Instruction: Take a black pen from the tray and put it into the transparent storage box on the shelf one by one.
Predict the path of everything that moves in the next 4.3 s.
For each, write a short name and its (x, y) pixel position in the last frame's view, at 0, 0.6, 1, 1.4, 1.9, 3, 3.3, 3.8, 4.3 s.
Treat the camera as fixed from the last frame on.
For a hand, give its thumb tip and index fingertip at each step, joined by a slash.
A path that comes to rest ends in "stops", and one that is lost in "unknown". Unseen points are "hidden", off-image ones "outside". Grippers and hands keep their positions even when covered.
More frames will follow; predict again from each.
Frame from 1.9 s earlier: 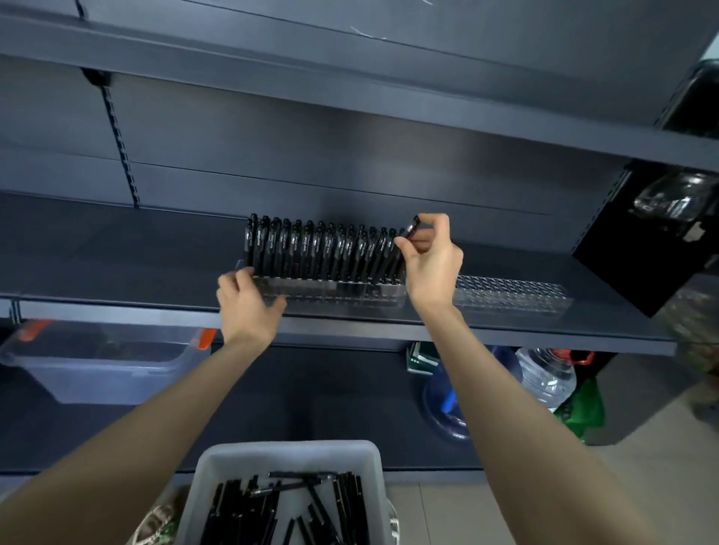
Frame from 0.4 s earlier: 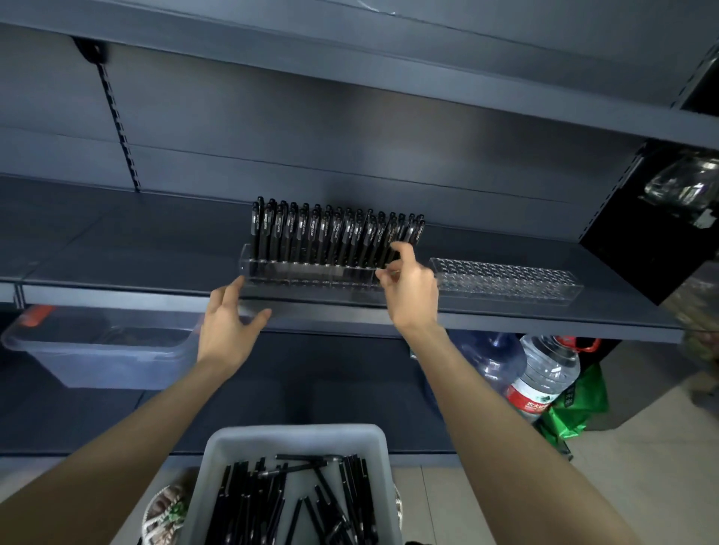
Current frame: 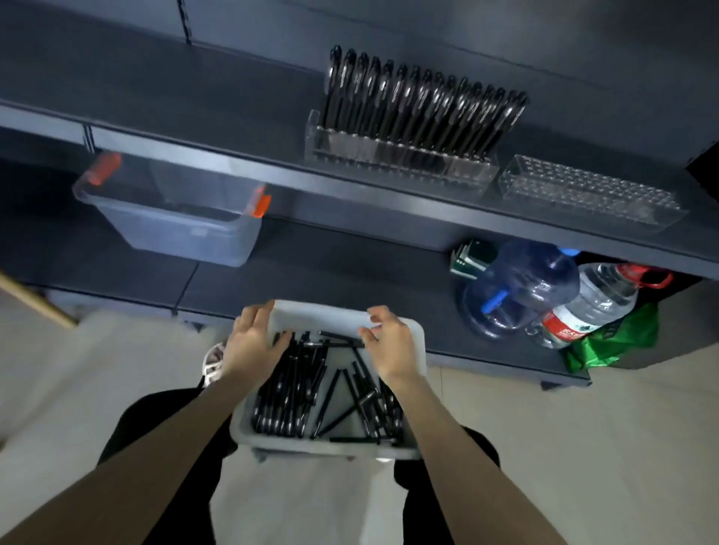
black pen: hidden hidden hidden (312, 412) (366, 305) (512, 113) (496, 121) (489, 124) hidden
left hand: (286, 333)/(270, 300) (274, 392)/(252, 358) (272, 396)/(251, 362) (271, 390)/(250, 359) (329, 320)/(331, 289) (352, 154)/(304, 108) (342, 153)/(302, 114) (341, 156)/(301, 111) (309, 260)/(282, 230)
right hand: (361, 325)/(368, 311) (303, 390)/(316, 389) (302, 401)/(309, 409) (304, 394)/(305, 402) (393, 309)/(394, 302) (525, 109)/(539, 69) (507, 117)/(510, 85) (497, 128)/(504, 92) (417, 244)/(426, 219)

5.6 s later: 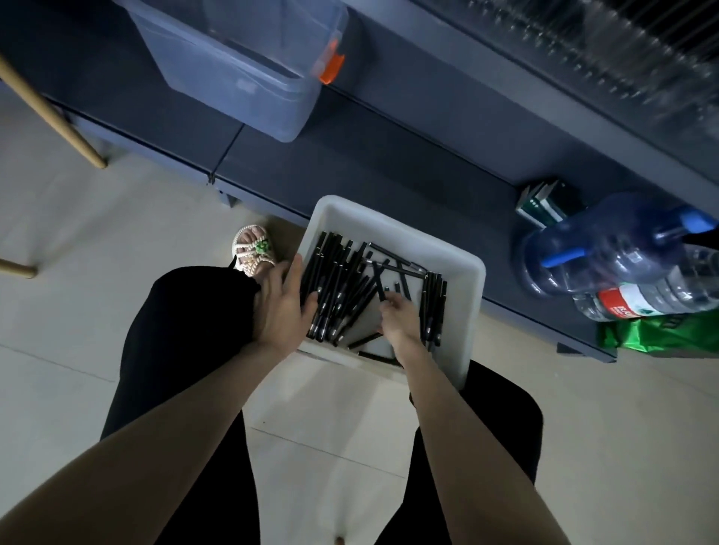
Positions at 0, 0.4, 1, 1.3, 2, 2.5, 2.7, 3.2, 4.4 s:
black pen: (382, 291) (483, 232) outside outside outside hidden hidden hidden hidden
left hand: (314, 296)/(299, 259) (439, 227)/(446, 199) (596, 50)/outside (524, 2)/outside (513, 11)/outside (438, 134)/(412, 66) (371, 230)/(351, 180) (325, 298)/(306, 257) (475, 220)/(481, 207)
right hand: (383, 303)/(377, 300) (485, 246)/(513, 232) outside outside outside (621, 147)/(655, 112) (477, 236)/(493, 213) (351, 319)/(361, 320) (538, 241)/(576, 220)

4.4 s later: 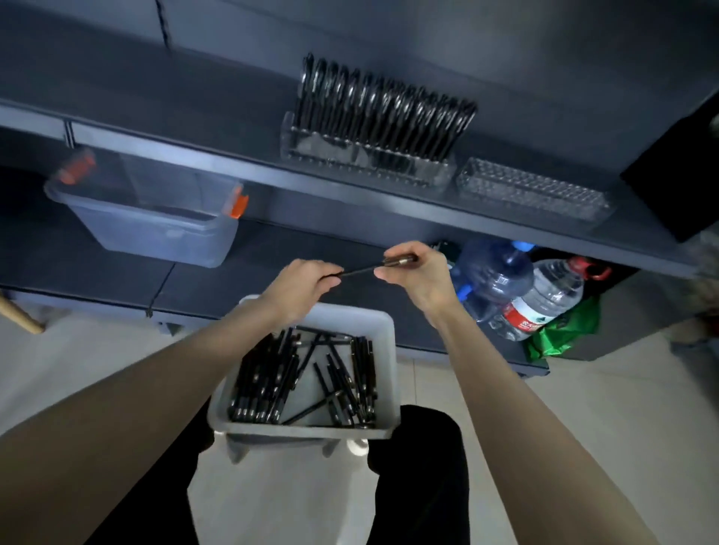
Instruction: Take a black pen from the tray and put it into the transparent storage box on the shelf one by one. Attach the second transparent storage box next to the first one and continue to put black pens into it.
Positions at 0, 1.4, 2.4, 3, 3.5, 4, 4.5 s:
transparent pen storage box: (366, 158) (366, 158) (387, 143) (402, 126) (407, 112) (392, 97) (392, 97)
transparent pen storage box: (532, 190) (532, 190) (542, 191) (539, 193) (500, 185) (403, 161) (385, 153)
black pen: (373, 267) (465, 132) hidden hidden hidden hidden hidden
left hand: (336, 276)/(342, 267) (330, 148)/(281, 115) (346, 151)/(284, 110) (357, 132)/(301, 102) (349, 123)/(306, 97) (336, 132)/(325, 130) (308, 118)/(301, 120)
right hand: (375, 277)/(386, 258) (481, 123)/(487, 98) (469, 175)/(499, 146) (484, 179)/(495, 164) (442, 170)/(449, 157) (386, 150)/(397, 119) (413, 167)/(421, 143)

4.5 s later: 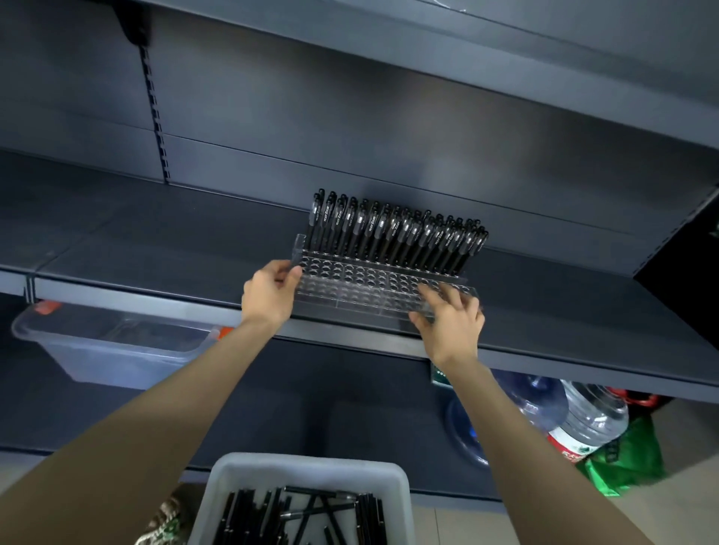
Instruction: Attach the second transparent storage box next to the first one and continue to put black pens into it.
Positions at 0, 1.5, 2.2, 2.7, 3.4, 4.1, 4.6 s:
black pen: hidden hidden outside (310, 428) (337, 214) (312, 231) (310, 228)
left hand: (297, 264)/(290, 262) outside outside (260, 453)/(270, 430) (294, 285)/(277, 245) (303, 293)/(293, 254) (287, 299)/(274, 252)
right hand: (415, 307)/(421, 279) outside outside (318, 443)/(327, 420) (348, 204)/(361, 174) (315, 223)/(317, 190) (307, 237)/(321, 193)

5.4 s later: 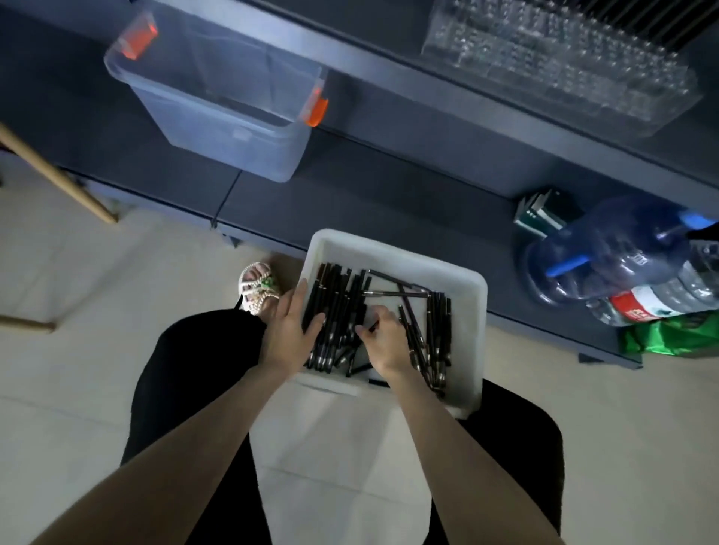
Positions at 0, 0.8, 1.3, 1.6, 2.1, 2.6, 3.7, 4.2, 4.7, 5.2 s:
black pen: hidden (392, 296) (490, 87) outside outside outside hidden hidden hidden outside
black pen: hidden hidden hidden hidden hidden hidden hidden hidden (391, 295) (520, 68)
left hand: (322, 312)/(300, 278) (318, 302)/(305, 268) (431, 134)/(437, 120) (487, 26)/outside (447, 33)/outside (448, 32)/outside (312, 304)/(288, 273) (315, 303)/(298, 286) (327, 299)/(315, 258) (454, 113)/(459, 101)
right hand: (354, 325)/(364, 313) (389, 299)/(385, 293) (537, 56)/(580, 16) outside outside outside (357, 315)/(367, 299) (348, 330)/(355, 324) (389, 299)/(387, 291) (570, 28)/outside

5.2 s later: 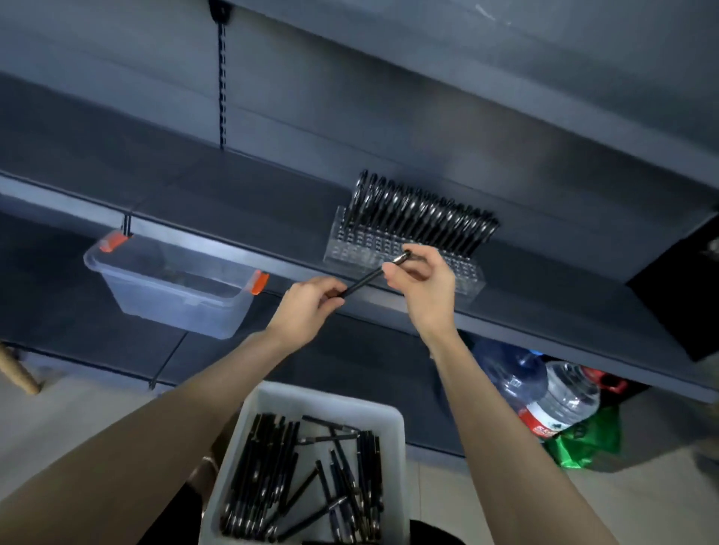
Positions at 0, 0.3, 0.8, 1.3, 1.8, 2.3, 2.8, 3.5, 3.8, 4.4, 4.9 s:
black pen: (374, 274) (388, 213) (381, 203) (377, 209) stops
black pen: hidden hidden hidden hidden hidden hidden hidden (283, 492) (314, 434) (393, 275) (402, 201)
left hand: (339, 299)/(342, 292) (353, 246)/(347, 216) (337, 246)/(335, 222) (336, 247)/(335, 222) (315, 286)/(306, 257) (249, 454)/(239, 424) (244, 471)/(234, 435) (246, 479)/(237, 432) (253, 450)/(246, 414) (354, 305)/(352, 298) (346, 251)/(338, 223)
right hand: (384, 265)/(399, 250) (402, 196)/(421, 176) (388, 191)/(399, 176) (378, 203)/(385, 187) (364, 262)/(375, 243) (290, 457)/(303, 440) (271, 479)/(291, 470) (286, 493)/(278, 488) (314, 444)/(312, 438) (402, 266)/(420, 252) (408, 190)/(425, 172)

